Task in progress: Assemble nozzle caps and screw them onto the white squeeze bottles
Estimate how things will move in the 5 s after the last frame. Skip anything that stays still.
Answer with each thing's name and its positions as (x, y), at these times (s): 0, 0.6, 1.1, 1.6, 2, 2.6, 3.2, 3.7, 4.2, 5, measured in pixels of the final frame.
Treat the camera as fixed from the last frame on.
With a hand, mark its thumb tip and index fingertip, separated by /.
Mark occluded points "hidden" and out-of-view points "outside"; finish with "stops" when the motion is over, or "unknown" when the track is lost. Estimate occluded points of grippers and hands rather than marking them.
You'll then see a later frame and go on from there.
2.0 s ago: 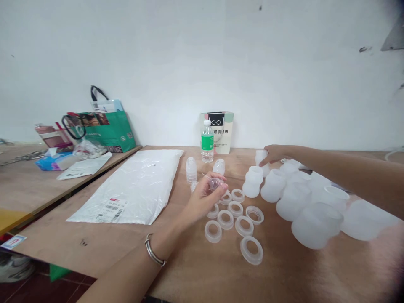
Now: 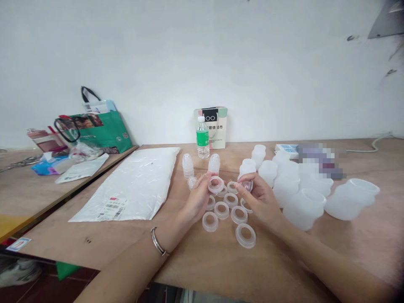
translucent cap ring: (216, 184) (226, 191) (230, 195) (228, 193) (230, 194) (230, 199) (233, 198) (237, 194) (232, 197) (232, 201)
clear nozzle tip: (247, 183) (231, 196) (230, 196) (229, 194) (230, 195) (229, 199) (231, 199) (234, 195) (230, 197) (229, 200)
left hand: (212, 172)/(219, 176) (221, 178)/(228, 184) (224, 182)/(229, 188) (224, 184)/(227, 188) (228, 204)/(235, 199) (230, 201)/(235, 206) (231, 201)/(232, 208) (233, 200)/(233, 209) (225, 195)/(233, 195) (230, 196)/(230, 196)
right hand: (237, 185)/(241, 184) (229, 204)/(226, 193) (227, 205)/(224, 190) (229, 203)/(224, 182) (229, 204)/(228, 182) (228, 209)/(227, 189) (230, 210)/(230, 188) (233, 205)/(234, 184) (230, 208)/(229, 187) (229, 210)/(227, 190)

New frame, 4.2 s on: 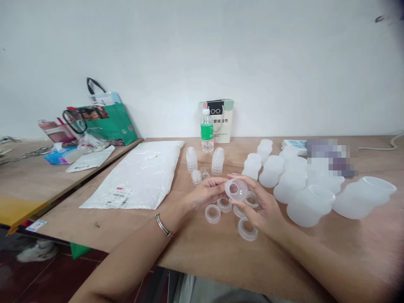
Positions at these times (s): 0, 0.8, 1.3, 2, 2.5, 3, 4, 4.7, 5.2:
translucent cap ring: (236, 189) (236, 193) (233, 192) (225, 178) (181, 184) stops
clear nozzle tip: (234, 189) (234, 192) (232, 191) (224, 177) (181, 182) stops
translucent cap ring: (225, 203) (225, 203) (225, 203) (225, 203) (225, 203) (225, 203) (226, 186) stops
left hand: (229, 188)/(237, 188) (234, 189)/(234, 189) (231, 191)/(234, 187) (224, 177)/(228, 171) (182, 188)/(183, 179) (196, 169)/(196, 172) (227, 194)/(223, 187) (227, 189)/(219, 190) (226, 190)/(220, 192)
right hand: (233, 201)/(233, 180) (232, 202)/(231, 183) (230, 200)/(231, 183) (231, 197)/(241, 166) (234, 191)/(232, 184) (230, 206)/(230, 195) (233, 187)/(229, 180) (234, 183)/(228, 181) (234, 188)/(230, 180)

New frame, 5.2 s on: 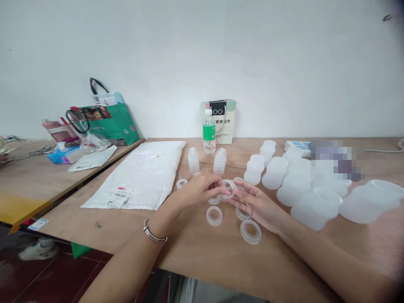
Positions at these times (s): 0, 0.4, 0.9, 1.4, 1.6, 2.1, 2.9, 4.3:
translucent cap ring: (228, 189) (229, 191) (237, 193) (234, 192) (232, 187) (235, 192) (229, 179) (182, 174)
clear nozzle tip: (227, 189) (229, 191) (237, 192) (235, 192) (233, 187) (236, 191) (230, 178) (182, 172)
left hand: (229, 192)/(222, 193) (234, 195)/(233, 181) (247, 212)/(242, 181) (247, 205)/(239, 188) (244, 196)/(237, 183) (248, 202)/(240, 186) (238, 184)/(228, 176) (187, 172)/(183, 170)
right hand: (236, 189)/(232, 182) (239, 183)/(230, 186) (235, 194)/(236, 191) (237, 193)/(238, 192) (237, 192)/(238, 191) (237, 184)/(240, 186) (234, 181)/(237, 180) (233, 187)/(229, 180)

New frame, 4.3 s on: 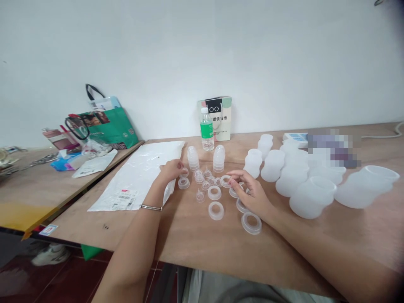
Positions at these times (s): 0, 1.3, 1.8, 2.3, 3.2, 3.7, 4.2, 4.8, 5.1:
translucent cap ring: (216, 210) (226, 179) (230, 175) (227, 176) (232, 180) (232, 180) (199, 157) (190, 188) (189, 194)
clear nozzle tip: hidden (220, 178) (227, 176) (226, 176) (231, 179) (231, 180) (197, 155) (187, 186) (187, 191)
left hand: (187, 170)/(183, 169) (225, 185)/(225, 172) (229, 186)/(231, 170) (227, 179)/(232, 166) (237, 191)/(241, 173) (238, 191)/(240, 172) (204, 159)/(201, 150) (191, 189)/(189, 184) (189, 197)/(188, 189)
right hand: (232, 182)/(228, 175) (225, 187)/(224, 174) (230, 179)/(227, 171) (235, 176)/(230, 174) (244, 181)/(239, 184) (242, 180)/(238, 183) (235, 181)/(232, 168) (233, 181)/(228, 175) (229, 186)/(225, 185)

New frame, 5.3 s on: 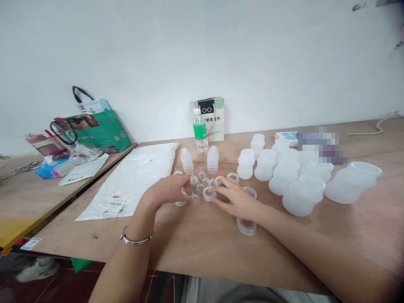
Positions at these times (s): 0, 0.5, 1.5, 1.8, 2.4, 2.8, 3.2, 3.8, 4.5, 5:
translucent cap ring: (210, 194) (220, 173) (222, 173) (222, 175) (222, 178) (226, 183) (222, 179) (217, 179) (194, 208) (194, 208)
clear nozzle tip: (195, 199) (204, 176) (221, 174) (222, 175) (222, 177) (227, 182) (223, 178) (218, 177) (194, 205) (194, 205)
translucent cap ring: (229, 193) (229, 193) (229, 193) (229, 193) (229, 193) (229, 193) (229, 193) (229, 193) (229, 193) (228, 184)
left hand: (196, 201)/(190, 190) (204, 179)/(207, 174) (225, 183)/(224, 174) (225, 185)/(224, 175) (226, 186)/(225, 170) (230, 192)/(230, 175) (227, 185)/(222, 171) (222, 185)/(221, 166) (200, 194)/(200, 183) (201, 190)/(203, 185)
right hand: (214, 200)/(208, 194) (223, 176)/(220, 176) (231, 172)/(228, 172) (229, 177)/(226, 173) (227, 178)/(226, 176) (226, 182)/(228, 181) (227, 179)/(230, 182) (228, 175)/(229, 180) (225, 182)/(227, 185) (224, 186)/(227, 184)

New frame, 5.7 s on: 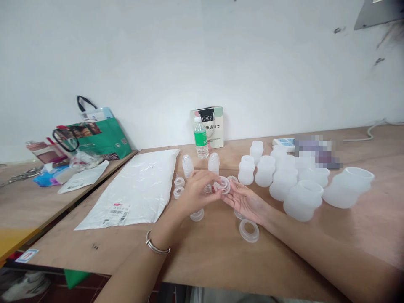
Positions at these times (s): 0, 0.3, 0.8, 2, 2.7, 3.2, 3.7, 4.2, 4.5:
translucent cap ring: (222, 185) (224, 184) (223, 185) (224, 200) (212, 183) (221, 179) (226, 183) (224, 188) (223, 190)
clear nozzle tip: (219, 186) (223, 184) (223, 185) (225, 198) (215, 183) (222, 181) (227, 184) (224, 188) (223, 191)
left hand: (221, 191)/(223, 184) (223, 191)/(224, 188) (226, 195)/(225, 185) (232, 206)/(228, 192) (220, 192)/(218, 171) (222, 192)/(225, 186) (216, 186)/(211, 165) (229, 199)/(230, 173) (230, 199)/(229, 172)
right hand: (229, 182)/(226, 182) (231, 181)/(226, 180) (228, 189)/(223, 183) (222, 196)/(227, 197) (222, 190)/(221, 191) (229, 184)/(223, 187) (229, 183)/(228, 185) (229, 186)/(226, 185) (227, 190)/(224, 185)

